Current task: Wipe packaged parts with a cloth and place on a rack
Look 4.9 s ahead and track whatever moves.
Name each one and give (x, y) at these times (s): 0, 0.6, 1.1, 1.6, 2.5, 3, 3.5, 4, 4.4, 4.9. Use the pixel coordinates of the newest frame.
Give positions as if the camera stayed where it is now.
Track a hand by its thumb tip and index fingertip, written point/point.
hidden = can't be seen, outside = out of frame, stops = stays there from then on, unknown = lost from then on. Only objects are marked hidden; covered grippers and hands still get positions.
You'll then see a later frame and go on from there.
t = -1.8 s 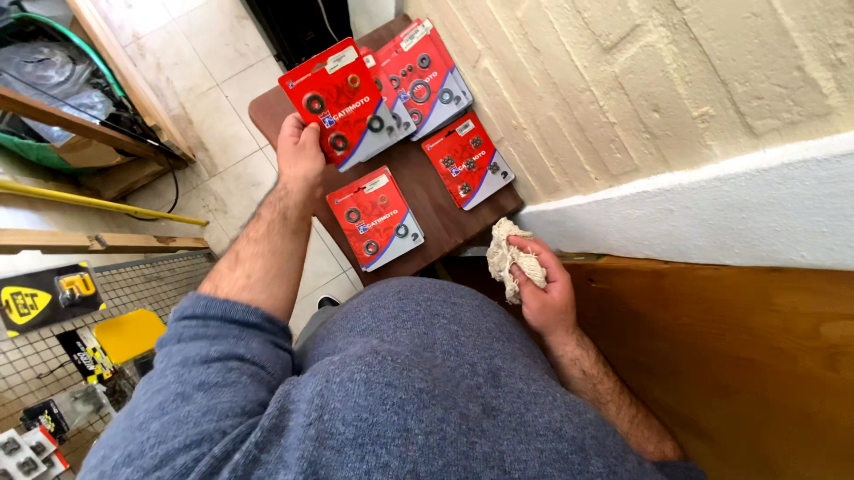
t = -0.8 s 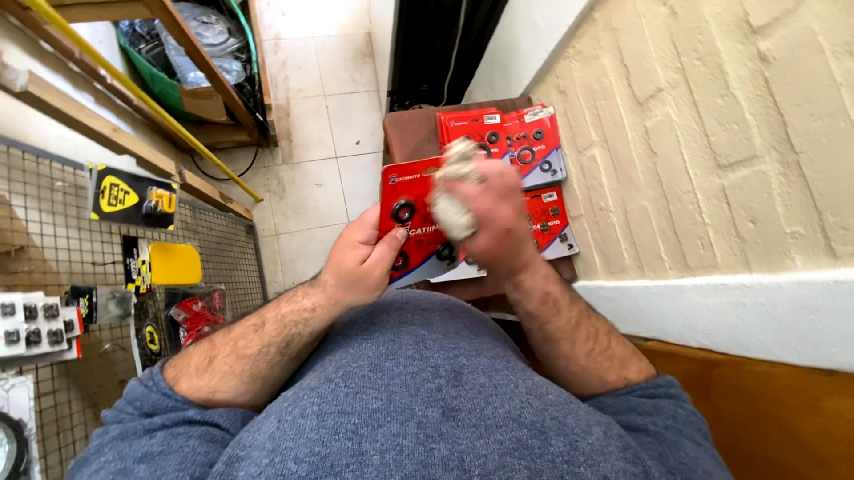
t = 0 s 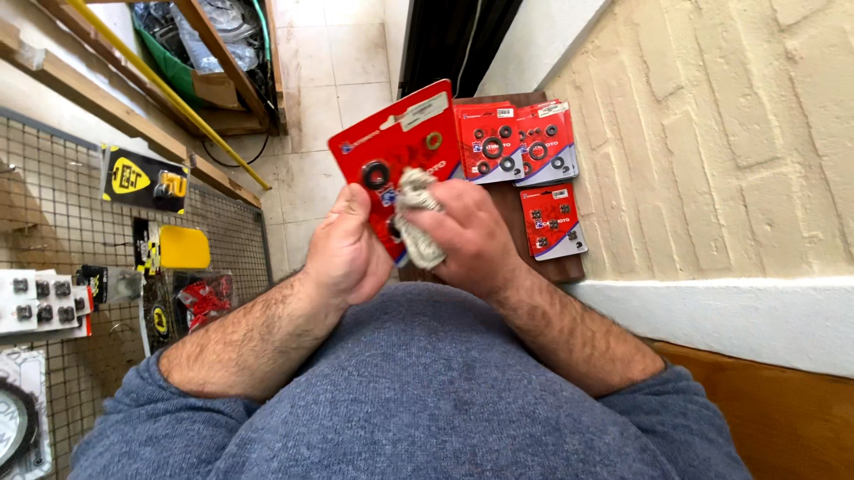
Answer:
off-white cloth rag: (418, 217) (460, 213) (454, 228) (399, 233) (482, 213) (581, 255) (574, 302) (591, 320) (600, 335) (590, 325)
red blister pack of four small seals: (399, 167) (396, 136) (402, 213) (429, 243) (429, 238) (465, 227) (473, 236) (484, 241) stops
red blister pack with large ring seal: (490, 141) (490, 141) (490, 141) (490, 141) (490, 141) (490, 141) (490, 141) (490, 141) (492, 148) (473, 147)
left hand: (357, 180)/(393, 166) (325, 160)/(352, 134) (381, 166)/(385, 153) (398, 213)/(426, 180) (445, 248)/(468, 228) (447, 232)/(444, 222) (452, 247)/(430, 245) (473, 182)/(449, 186) (486, 158)/(456, 158) (459, 146)/(454, 147)
right hand: (402, 237)/(400, 214) (452, 223)/(451, 199) (442, 259)/(447, 215) (389, 268)/(385, 206) (444, 265)/(479, 185) (580, 258)/(595, 232) (577, 303)/(586, 278) (594, 323)/(604, 299) (599, 336)/(609, 314) (592, 327)/(602, 305)

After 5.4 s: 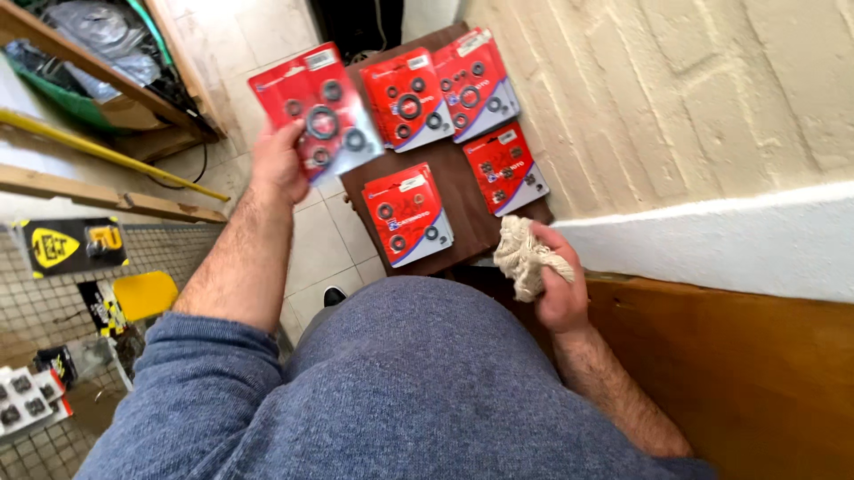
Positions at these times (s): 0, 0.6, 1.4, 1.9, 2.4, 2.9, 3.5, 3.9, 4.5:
off-white cloth rag: (527, 257) (320, 195) (264, 233) (330, 181) (367, 245) (272, 263) (306, 238) (450, 245) (582, 317)
red blister pack with large ring seal: (316, 115) (334, 224) (286, 193) (332, 201) (337, 222) (357, 260) (335, 277) (353, 282) (490, 174)
left hand: (310, 120)/(301, 106) (311, 217)/(333, 211) (223, 210)/(278, 197) (281, 203)/(310, 196) (299, 187)/(311, 183) (228, 230)/(348, 203) (275, 210)/(353, 201) (391, 256)/(411, 269) (476, 173)/(469, 168)
right hand: (540, 263)/(538, 218) (319, 204)/(291, 180) (263, 275)/(248, 263) (309, 244)/(295, 231) (366, 273)/(376, 226) (286, 310)/(246, 280) (298, 281)/(286, 251) (430, 263)/(450, 221) (564, 322)/(585, 299)

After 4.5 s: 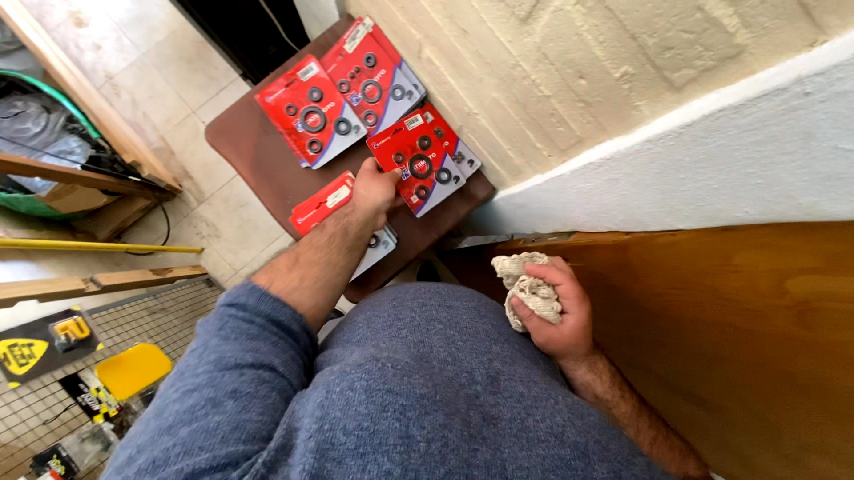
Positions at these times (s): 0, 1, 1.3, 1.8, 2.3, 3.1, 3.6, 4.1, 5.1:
off-white cloth rag: (528, 287) (516, 269) (507, 274) (456, 267) (149, 262) (62, 315) (148, 307) (263, 231) (140, 376)
red blister pack with large ring seal: (310, 113) (312, 113) (308, 113) (244, 152) (201, 314) (48, 329) (100, 261) (92, 268) (171, 312)
left hand: (401, 165)/(395, 162) (308, 118)/(270, 122) (296, 131)/(288, 139) (220, 156)/(227, 150) (173, 266)/(192, 256) (19, 330)/(65, 312) (60, 301)/(98, 265) (14, 270)/(63, 240) (122, 345)/(130, 313)
right hand: (512, 297)/(527, 267) (503, 282)/(516, 250) (493, 286)/(505, 255) (447, 279)/(454, 245) (158, 288)/(122, 261) (91, 345)/(42, 324) (156, 332)/(129, 316) (263, 244)/(247, 216) (153, 388)/(99, 386)

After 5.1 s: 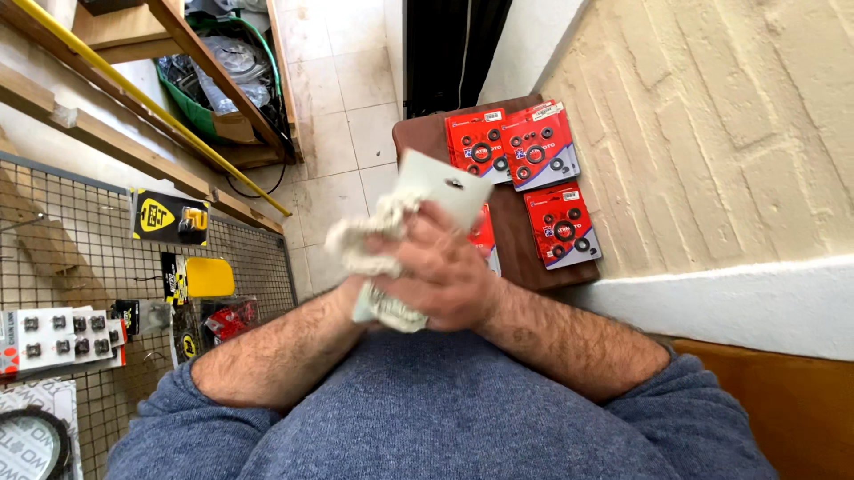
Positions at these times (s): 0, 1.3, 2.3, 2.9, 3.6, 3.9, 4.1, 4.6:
off-white cloth rag: (380, 260) (659, 368) (559, 249) (551, 265) (599, 323) (602, 326) (603, 323) (597, 325)
red blister pack with large ring seal: (562, 225) (567, 227) (574, 210) stops
red blister pack with large ring seal: (427, 227) (570, 226) (574, 210) stops
left hand: (359, 235)/(423, 211) (560, 225)/(546, 212) (548, 247)/(563, 231) (562, 260)/(571, 246) (517, 169)/(501, 169) (540, 158)/(521, 151) (532, 155)/(520, 150) (464, 159)/(450, 159)
right hand: (371, 275)/(367, 250) (663, 386)/(670, 348) (559, 261)/(561, 254) (520, 284)/(558, 225) (590, 329)/(615, 297) stops

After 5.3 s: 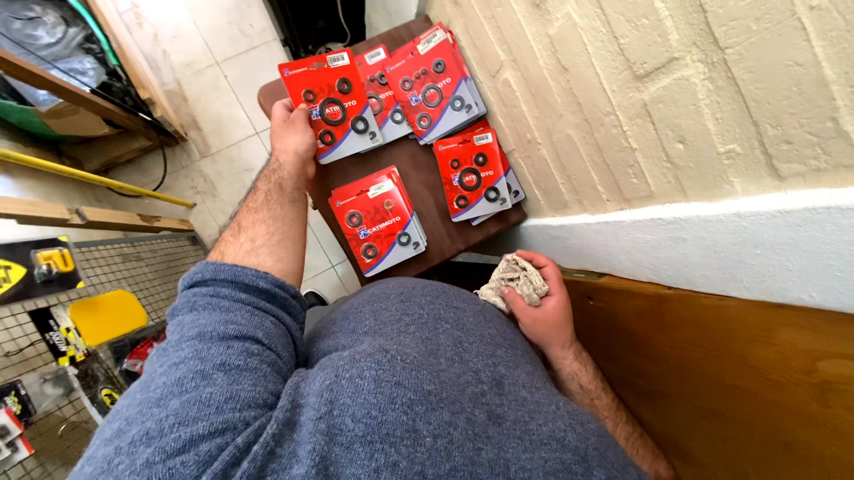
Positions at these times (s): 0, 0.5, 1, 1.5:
off-white cloth rag: (512, 281) (465, 193) (389, 200) (322, 310)
red blister pack with large ring seal: (331, 107) (383, 166) (356, 209) (380, 204)
left hand: (309, 103)/(312, 101) (354, 162)/(366, 150) (311, 204)/(348, 206) (343, 254)/(351, 255)
right hand: (507, 291)/(528, 253) (461, 205)/(472, 175) (379, 214)/(381, 194) (315, 326)/(304, 294)

